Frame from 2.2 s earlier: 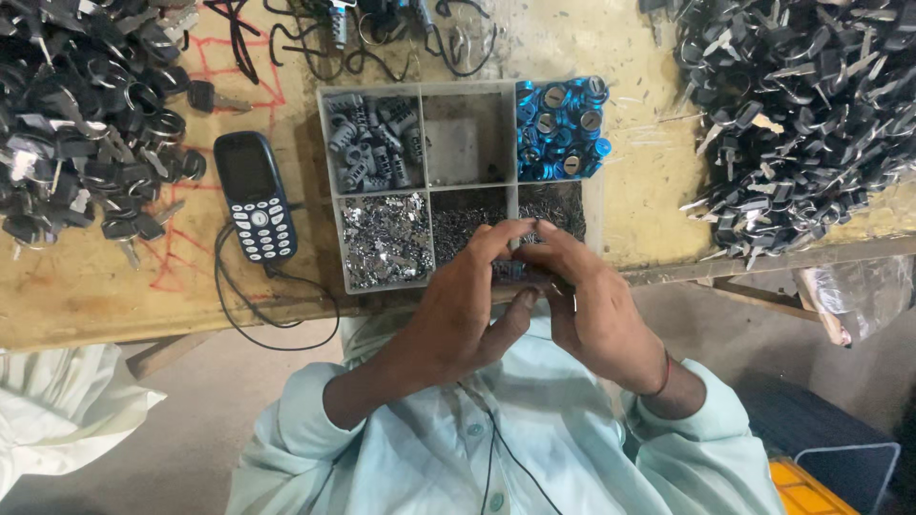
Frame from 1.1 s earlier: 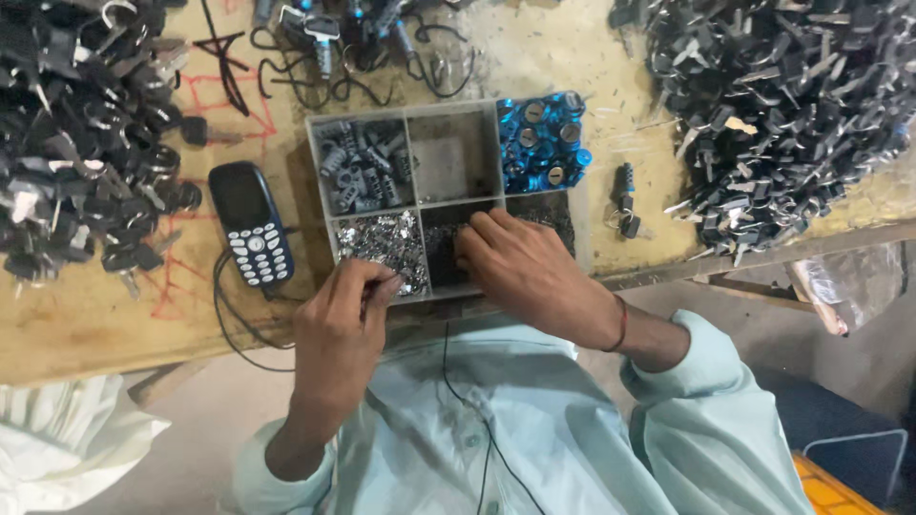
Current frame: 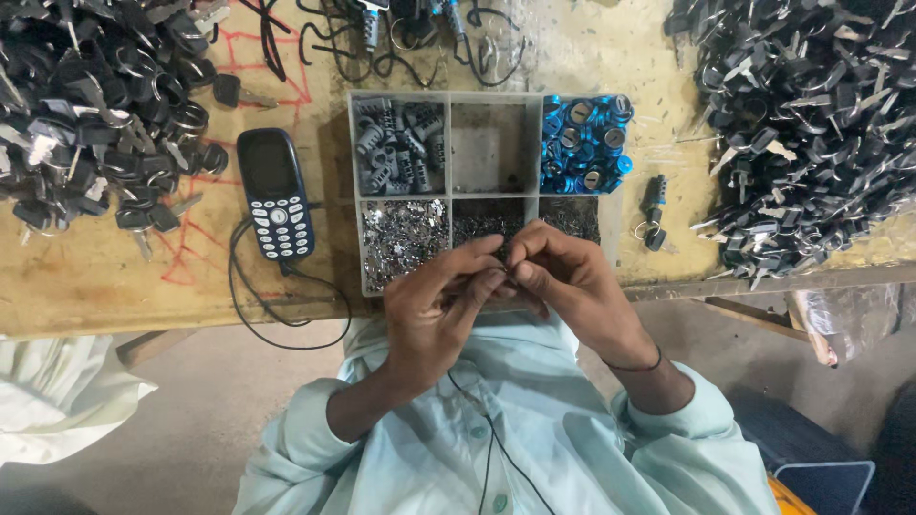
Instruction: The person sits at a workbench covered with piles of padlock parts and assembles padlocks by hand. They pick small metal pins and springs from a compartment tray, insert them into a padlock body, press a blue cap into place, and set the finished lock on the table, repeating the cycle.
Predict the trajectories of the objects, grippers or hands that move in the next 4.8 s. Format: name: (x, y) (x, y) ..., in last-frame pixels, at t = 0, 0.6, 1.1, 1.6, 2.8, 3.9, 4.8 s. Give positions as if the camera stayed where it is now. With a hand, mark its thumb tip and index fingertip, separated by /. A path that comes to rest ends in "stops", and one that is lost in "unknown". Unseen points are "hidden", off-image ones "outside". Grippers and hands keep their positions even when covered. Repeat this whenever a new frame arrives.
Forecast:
grey lock cylinder: hidden hidden hidden hidden hidden (424, 173) (483, 285)
left hand: (493, 275)/(495, 250) (497, 288)/(504, 270) (500, 295)/(498, 280) (499, 289)/(499, 275) (508, 283)/(514, 276) (465, 315)/(474, 310) (460, 305)/(469, 292)
right hand: (521, 271)/(511, 269) (523, 286)/(520, 283) (522, 286)/(524, 258) (564, 249)/(576, 239) (529, 292)/(536, 276) (427, 184)/(425, 165) (495, 280)/(486, 259)

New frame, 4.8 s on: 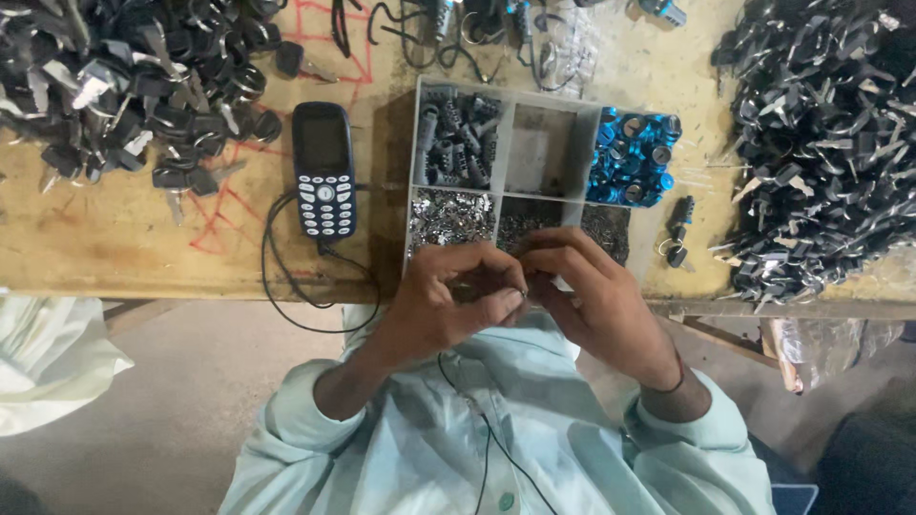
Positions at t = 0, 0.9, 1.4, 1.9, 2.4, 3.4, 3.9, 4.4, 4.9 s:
blue-capped lock cylinder with black keys: (680, 229) (680, 229) (680, 229) (680, 229) (680, 229) (680, 229) (680, 229) (680, 229) (697, 266)
grey lock cylinder: (527, 283) (535, 290) (539, 284) (563, 297) (560, 296) (562, 287) (565, 293) (571, 309) (572, 299)
blue lock cap: hidden hidden hidden hidden (650, 171) (661, 177) (574, 293) (571, 317) (584, 303)
left hand: (505, 300)/(513, 288) (523, 301)/(512, 297) (536, 291)/(541, 273) (553, 307)/(558, 296) (551, 306)/(552, 296) (542, 304)/(563, 289) (541, 323)/(558, 305) (569, 322)/(583, 297) (566, 300)/(587, 283)
right hand: (536, 280)/(534, 258) (568, 311)/(549, 285) (615, 211)/(610, 195) (636, 160)/(640, 150) (658, 180)/(653, 154) (670, 188)/(664, 165) (592, 292)/(585, 284) (584, 318)/(579, 283) (724, 281)/(736, 265)

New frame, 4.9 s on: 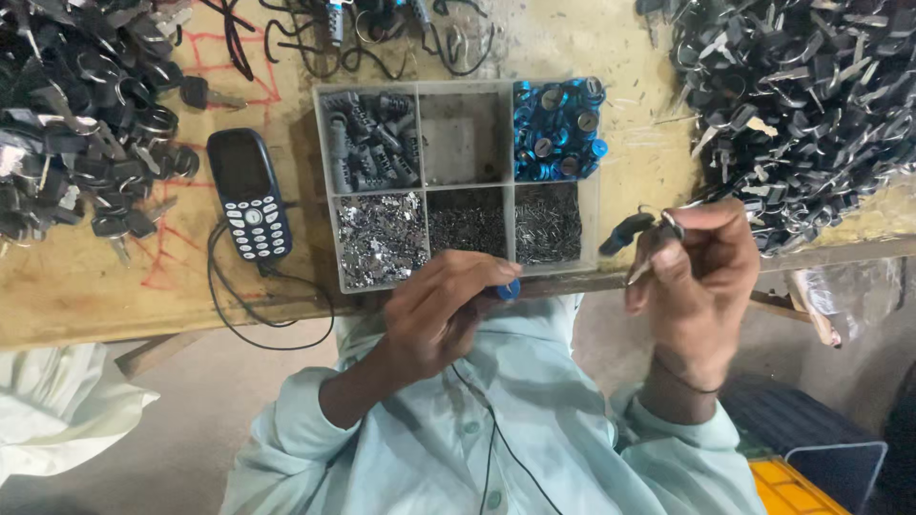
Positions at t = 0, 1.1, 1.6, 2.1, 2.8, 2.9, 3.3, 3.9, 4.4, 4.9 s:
blue-capped lock cylinder with black keys: (640, 232) (559, 330) hidden hidden hidden hidden hidden hidden hidden hidden
left hand: (496, 289)/(503, 270) (485, 327)/(485, 322) (407, 263)/(391, 257) (407, 272)/(397, 253) (458, 257)/(465, 244) (469, 259)/(473, 244) (469, 273)/(482, 256) (469, 268)/(470, 258) (464, 285)/(471, 278) (464, 275)/(464, 264)
right hand: (662, 245)/(677, 226) (541, 343)/(494, 258) (486, 261)/(488, 244) (481, 255)/(481, 240) (498, 241)/(495, 243) (499, 250)/(494, 252) (497, 263)/(491, 262) (484, 253)/(475, 226) (488, 276)/(498, 232) (516, 255)/(523, 239)

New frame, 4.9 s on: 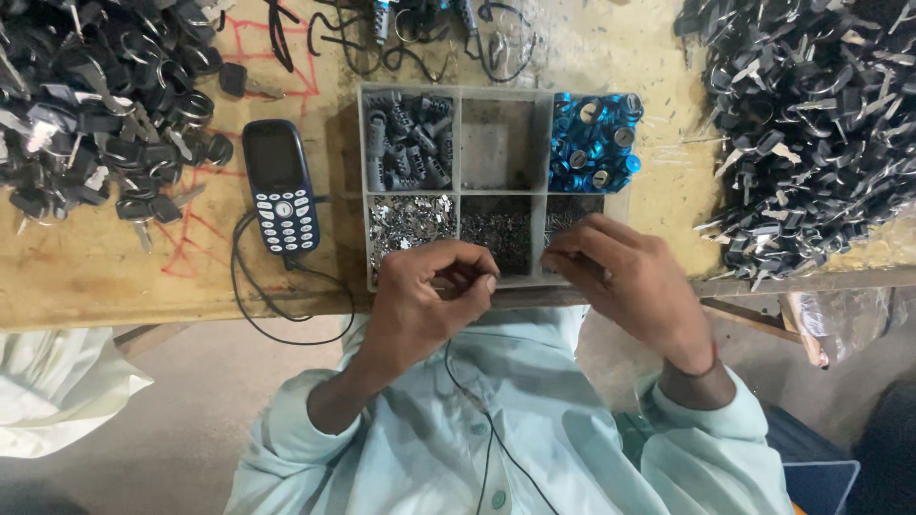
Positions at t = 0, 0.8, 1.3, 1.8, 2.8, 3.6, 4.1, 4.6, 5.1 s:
grey lock cylinder: hidden hidden hidden hidden (443, 131) (508, 279) (502, 286) (502, 278) (526, 284)
left hand: (491, 281)/(492, 270) (513, 286)/(519, 275) (508, 303)/(514, 292) (499, 300)/(502, 290) (476, 278)/(483, 275) (490, 291)/(485, 290) (489, 302)/(480, 301) (502, 288)/(500, 258) (519, 290)/(525, 275)
right hand: (543, 264)/(550, 248) (541, 297)/(548, 285) (536, 313)/(536, 300) (523, 300)/(524, 291) (451, 132)/(451, 117) (525, 272)/(506, 256) (525, 296)/(505, 276) (503, 301)/(511, 262) (592, 161)/(593, 145)

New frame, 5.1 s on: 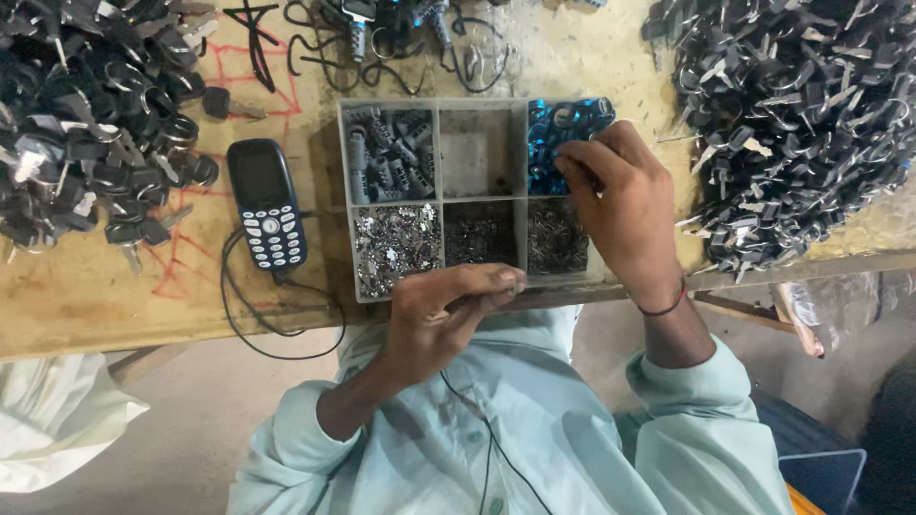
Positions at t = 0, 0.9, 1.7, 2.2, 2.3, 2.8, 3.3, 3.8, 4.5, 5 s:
grey lock cylinder: (511, 286) (502, 299) (515, 297) (519, 306) (519, 308) (523, 317) (500, 283) (531, 279) (624, 168) (624, 168)
blue lock cap: (564, 160) (509, 305) (524, 300) (528, 307) (529, 309) (533, 315) (544, 295) (556, 276) (623, 181) (623, 181)
black keys on a ring: hidden hidden (547, 296) (540, 301) (538, 299) (530, 291) (522, 283) (574, 281) (625, 216) (625, 216)
left hand: (505, 293)/(509, 278) (505, 314)/(518, 285) (506, 303)/(530, 277) (504, 314)/(522, 285) (504, 320)/(520, 297) (516, 339)/(505, 322) (515, 305)/(491, 277) (512, 307)/(480, 251) (417, 276)/(406, 275) (464, 275)/(467, 260)
right hand: (569, 164)/(568, 149) (515, 304)/(507, 270) (557, 313)/(553, 259) (568, 317)/(541, 247) (574, 328)/(528, 259) (538, 339)/(516, 258) (542, 312)/(522, 232) (567, 290)/(537, 226) (480, 265)/(485, 254) (497, 256)/(493, 257)

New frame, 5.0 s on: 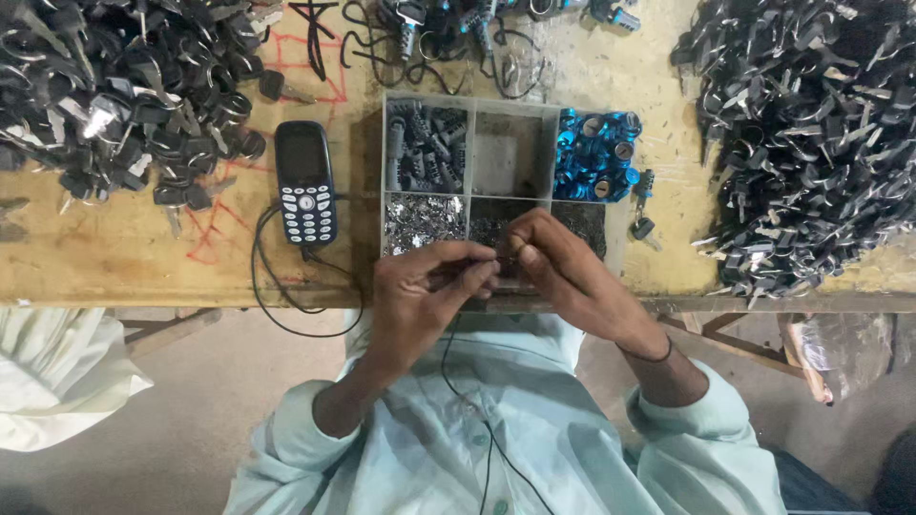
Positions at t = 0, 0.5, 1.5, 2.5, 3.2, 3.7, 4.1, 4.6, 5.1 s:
left hand: (484, 267)/(488, 254) (511, 270)/(515, 253) (511, 273)/(514, 265) (520, 277)/(518, 264) (539, 290)/(542, 277) (528, 274)/(536, 268) (517, 277)/(522, 270) (506, 285)/(508, 272) (481, 289)/(487, 282)
right hand: (518, 252)/(513, 254) (532, 259)/(514, 264) (547, 269)/(533, 246) (573, 261)/(571, 246) (562, 289)/(567, 275) (554, 277)/(558, 266) (541, 276)/(546, 263) (528, 288)/(527, 272) (449, 145)/(443, 128)

